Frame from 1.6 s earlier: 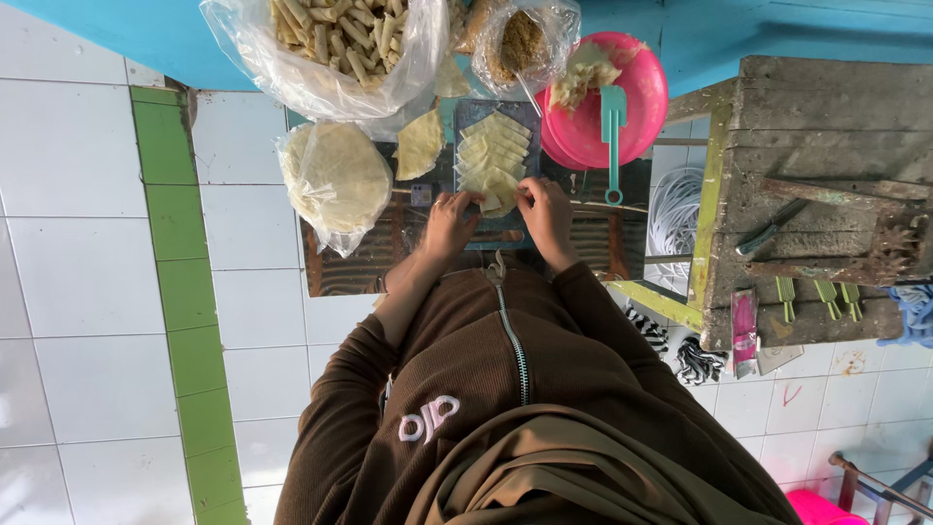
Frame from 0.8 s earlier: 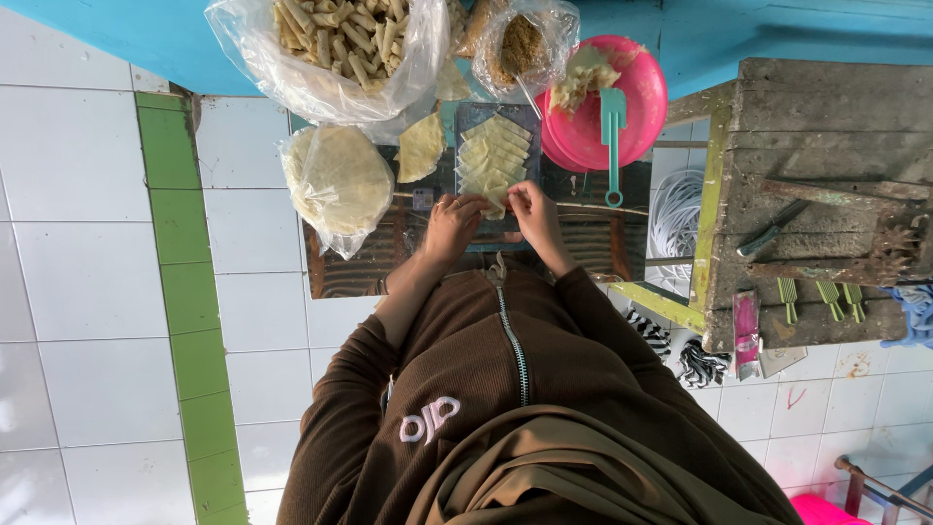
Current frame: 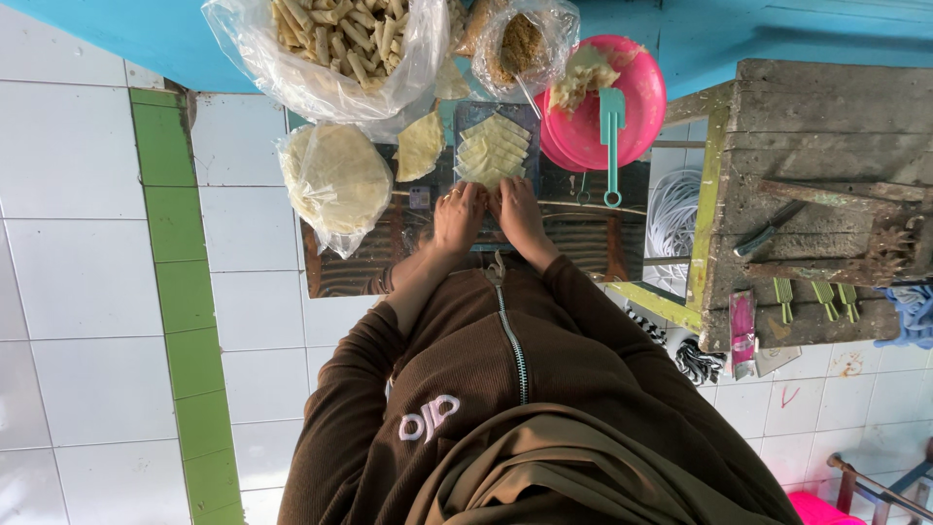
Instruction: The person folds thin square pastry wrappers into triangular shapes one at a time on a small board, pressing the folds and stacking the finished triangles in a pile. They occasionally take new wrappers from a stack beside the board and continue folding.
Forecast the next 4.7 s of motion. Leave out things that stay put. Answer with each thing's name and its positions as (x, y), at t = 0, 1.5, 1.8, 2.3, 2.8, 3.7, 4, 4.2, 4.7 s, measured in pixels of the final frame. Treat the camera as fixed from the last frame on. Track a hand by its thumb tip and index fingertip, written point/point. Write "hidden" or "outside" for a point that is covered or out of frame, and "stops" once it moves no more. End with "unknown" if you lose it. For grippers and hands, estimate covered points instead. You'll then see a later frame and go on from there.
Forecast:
thin pastry wrapper: (490, 195) (491, 197) (495, 190) (493, 190) (492, 183) (474, 88) hidden hidden hidden
left hand: (486, 194)/(482, 188) (482, 191)/(482, 188) (488, 181)/(478, 180) (485, 184)/(486, 180) (489, 182)/(476, 167) (473, 187)/(465, 177) stops
right hand: (486, 193)/(498, 188) (496, 192)/(499, 186) (496, 182)/(507, 175) (502, 185)/(503, 178) (505, 187)/(501, 173) (507, 86)/(497, 72) (511, 73)/(523, 58) (514, 97)/(528, 78) (527, 78)/(530, 69)

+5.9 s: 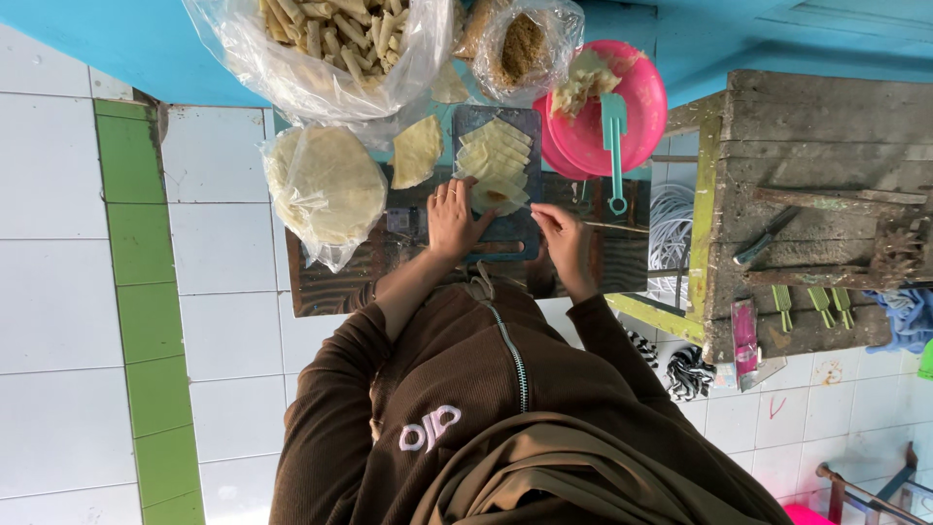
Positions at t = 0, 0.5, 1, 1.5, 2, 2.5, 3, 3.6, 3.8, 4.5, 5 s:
small metal spoon: (519, 204) (518, 206) (531, 66) (525, 86) stops
left hand: (497, 212)/(474, 180) (478, 196)/(470, 179) (477, 205)/(470, 181) (478, 218)/(481, 197) (483, 209)/(490, 199) (489, 199)/(477, 182) (487, 199)/(486, 195) (488, 190)/(481, 187) (482, 192)/(479, 190) (484, 196)/(470, 184) (477, 190)/(469, 183)
right hand: (535, 215)/(535, 205) (538, 212)/(534, 201) (539, 83)/(561, 60) (513, 194)/(525, 192) (500, 206)/(500, 195) (499, 189)/(501, 180) (502, 190)/(504, 183) (499, 188)/(511, 185) (504, 193)/(501, 186) (509, 199)/(505, 189) (510, 201)/(505, 175)

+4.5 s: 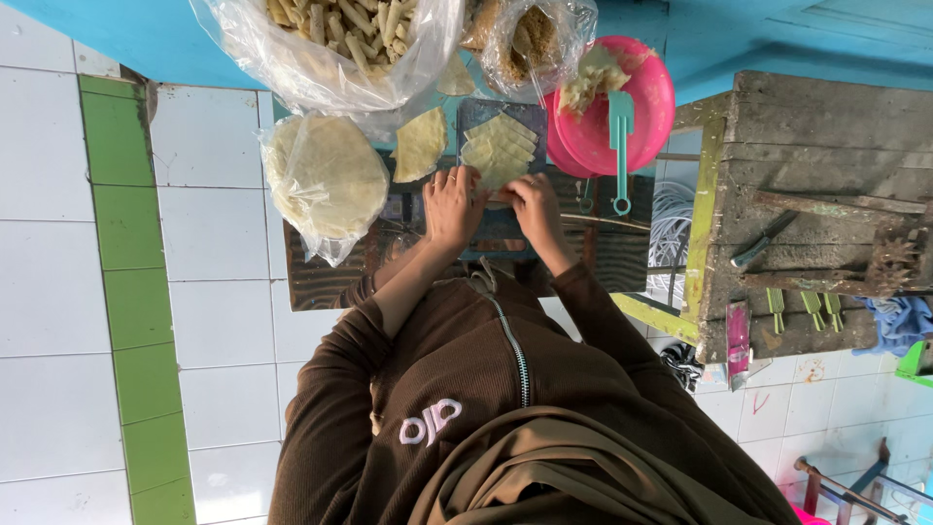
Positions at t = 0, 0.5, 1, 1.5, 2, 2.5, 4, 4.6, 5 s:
small metal spoon: (532, 80) (532, 80) (532, 80) (539, 69) (542, 75) (525, 192) (537, 90) stops
left hand: (487, 193)/(474, 180) (481, 186)/(472, 179) (485, 194)/(479, 182) (479, 188)/(476, 176) (483, 191)/(479, 177) (494, 199)/(479, 170) (486, 208)/(480, 182) (483, 208)/(488, 198) (488, 188)/(483, 186)
right hand: (512, 196)/(508, 186) (513, 198)/(509, 172) (539, 58)/(543, 42) (554, 77)/(557, 70) (556, 90)/(557, 84) (547, 206)/(545, 197) (523, 155)/(537, 146) (503, 197)/(517, 172) (498, 197)/(504, 173)

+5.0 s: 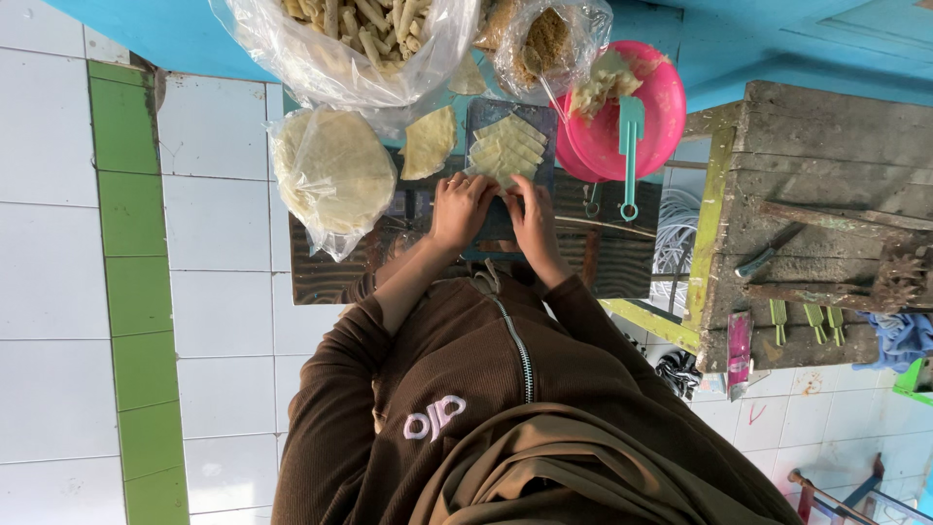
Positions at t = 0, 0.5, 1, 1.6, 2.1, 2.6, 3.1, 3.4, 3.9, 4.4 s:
thin pastry wrapper: (501, 190) (501, 190) (501, 210) (502, 206) (503, 205) (500, 213) (505, 193) outside hidden hidden
left hand: (496, 188)/(491, 186) (489, 195)/(494, 188) (487, 213)/(488, 211) (496, 209)/(493, 206) (492, 208)/(494, 204) (500, 212)/(489, 197) (474, 177)/(463, 163) (477, 176)/(460, 151) (545, 168)/(538, 157) (476, 189)/(469, 175)
right hand: (505, 198)/(512, 174) (511, 191)/(512, 183) (504, 220)/(511, 212) (508, 211)/(512, 207) (509, 211)/(512, 206) (510, 217)/(514, 211) (505, 199)/(505, 180) (537, 62)/(539, 32) (553, 99)/(561, 87) (550, 93)/(551, 84)

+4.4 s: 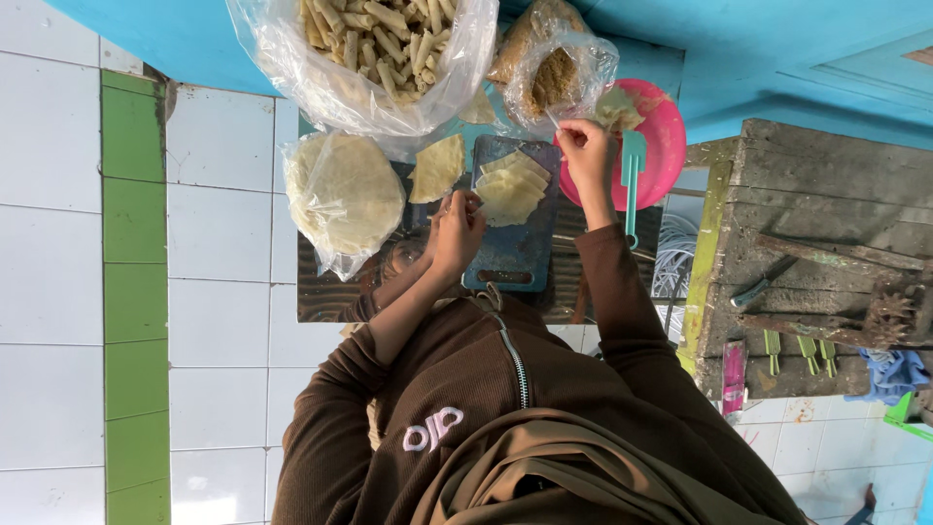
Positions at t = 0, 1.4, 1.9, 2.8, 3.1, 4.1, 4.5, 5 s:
small metal spoon: (553, 118) (529, 221) (528, 221) (552, 118) stops
right hand: (556, 125)/(558, 117) (546, 234)/(544, 226) (543, 232)/(544, 225) (522, 210)/(533, 206) (522, 207)/(531, 203) (504, 225)/(508, 209) (508, 200)/(511, 196) (506, 210)/(510, 202)

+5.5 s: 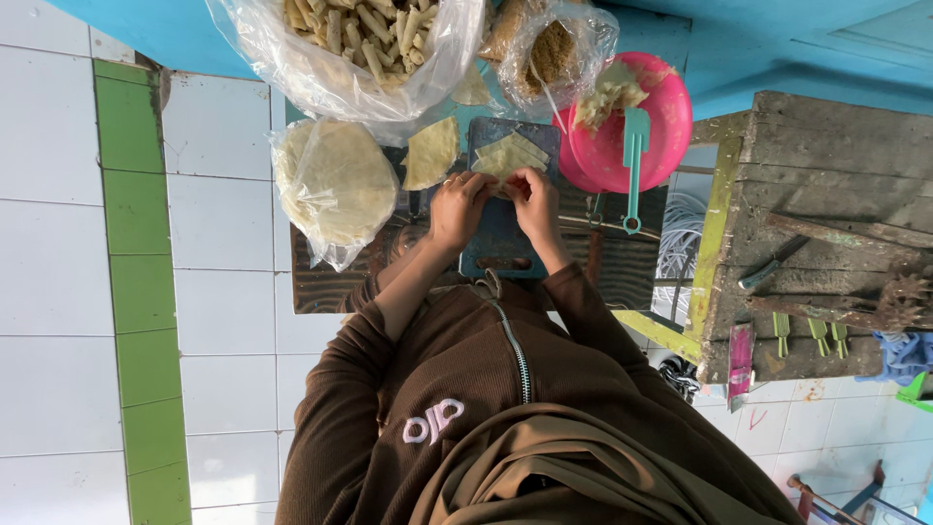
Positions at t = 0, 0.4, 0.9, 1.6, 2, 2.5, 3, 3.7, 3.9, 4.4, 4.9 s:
thin pastry wrapper: (503, 188) (500, 184) (503, 179) (506, 171) (496, 170) (521, 132) hidden hidden hidden hidden hidden
thin pastry wrapper: hidden hidden hidden hidden hidden (512, 181) (498, 181) (508, 180) (514, 216) stops
left hand: (491, 189)/(493, 180) (493, 182)/(490, 177) (497, 175)/(486, 171) (495, 170)/(479, 163) (487, 180)/(479, 163) (489, 178)/(480, 171) (489, 175)/(477, 170) (478, 181)/(474, 166) (497, 200)/(479, 184) (502, 214)/(491, 209) (498, 214)/(489, 205)
right hand: (505, 183)/(510, 178) (506, 186)/(507, 181) (507, 176)/(513, 173) (515, 167)/(516, 160) (516, 182)/(511, 157) (536, 132)/(528, 120) (495, 190)/(498, 170) (542, 188)/(542, 177) (553, 144)/(556, 132) (551, 105)/(564, 96) (552, 108)/(561, 112)

